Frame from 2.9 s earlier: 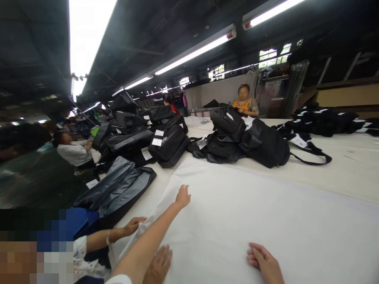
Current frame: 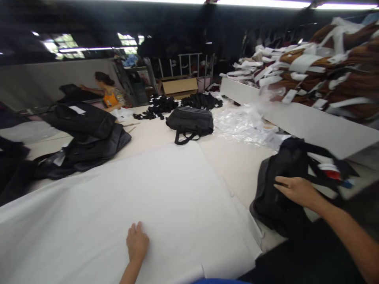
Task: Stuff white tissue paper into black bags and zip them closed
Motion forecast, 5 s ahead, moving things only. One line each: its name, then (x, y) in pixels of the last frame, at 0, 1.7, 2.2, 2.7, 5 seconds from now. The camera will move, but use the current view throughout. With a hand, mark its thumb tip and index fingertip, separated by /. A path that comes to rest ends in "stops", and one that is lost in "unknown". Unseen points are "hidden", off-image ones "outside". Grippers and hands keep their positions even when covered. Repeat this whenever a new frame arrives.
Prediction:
black bag with gray lining: hidden (289, 170) (268, 171) (292, 171) (307, 167)
left hand: (140, 235)/(138, 223) (289, 178)/(287, 184) (257, 173)/(250, 177) (261, 175)/(253, 178) unknown

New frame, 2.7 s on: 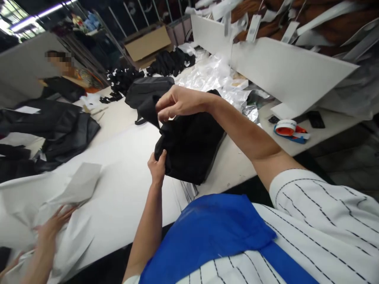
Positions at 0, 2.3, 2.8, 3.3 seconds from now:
black bag with gray lining: (191, 144) (187, 141) (199, 133) (205, 136)
right hand: (170, 84)/(165, 99) (172, 167)/(176, 157) (171, 166)/(175, 157) (185, 173)/(187, 163)

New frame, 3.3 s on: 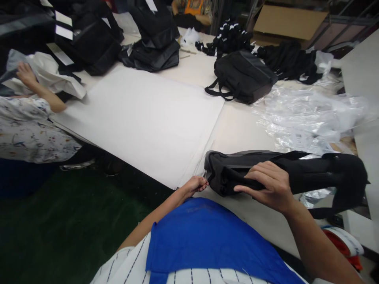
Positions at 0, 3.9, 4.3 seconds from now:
black bag with gray lining: (284, 174) (285, 163) (262, 160)
left hand: (208, 181)/(207, 184) (250, 175)/(255, 172) (245, 191)/(248, 182)
right hand: (238, 184)/(249, 180) (341, 184)/(329, 180) (329, 220)/(319, 206)

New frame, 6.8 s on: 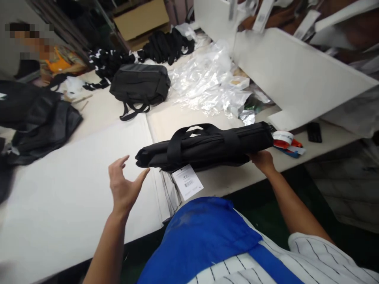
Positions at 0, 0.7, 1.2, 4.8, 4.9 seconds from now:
black bag with gray lining: (206, 148) (213, 138) (219, 141) (194, 132) (207, 134)
left hand: (151, 169)/(134, 156) (186, 140)/(177, 138) (191, 151)/(182, 148) (166, 170)/(166, 170) (166, 168)/(166, 168)
right hand: (247, 151)/(251, 160) (207, 173)/(206, 168) (198, 181)/(201, 183) (197, 168)/(198, 167) (198, 168)/(199, 167)

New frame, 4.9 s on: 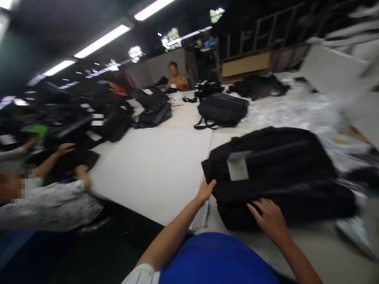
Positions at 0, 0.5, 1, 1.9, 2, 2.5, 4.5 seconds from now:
black bag with gray lining: (278, 177) (259, 186) (263, 186) (256, 185) (257, 184) (255, 188) (244, 177)
white tissue paper sheet: (154, 170) (154, 170) (154, 170) (154, 170) (154, 170) (154, 170) (164, 170)
left hand: (218, 182)/(216, 183) (206, 168)/(205, 168) (220, 166)/(219, 164) (236, 219)/(235, 199) (236, 218)/(236, 198) (227, 219)/(229, 203) (188, 228)/(194, 225)
right hand: (249, 204)/(248, 204) (249, 239)/(256, 249) (235, 229)/(230, 223) (243, 209)/(246, 197) (243, 207)/(245, 195) (271, 218)/(276, 206) (186, 187)/(196, 198)

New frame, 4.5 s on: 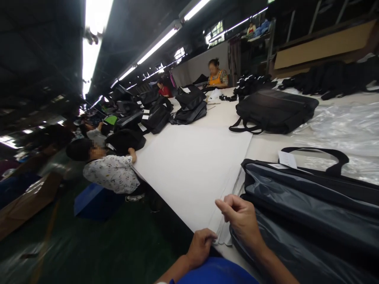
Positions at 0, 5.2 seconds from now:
white tissue paper sheet: (192, 170) outside
left hand: (210, 238)/(217, 239) outside
right hand: (217, 201)/(227, 218) outside

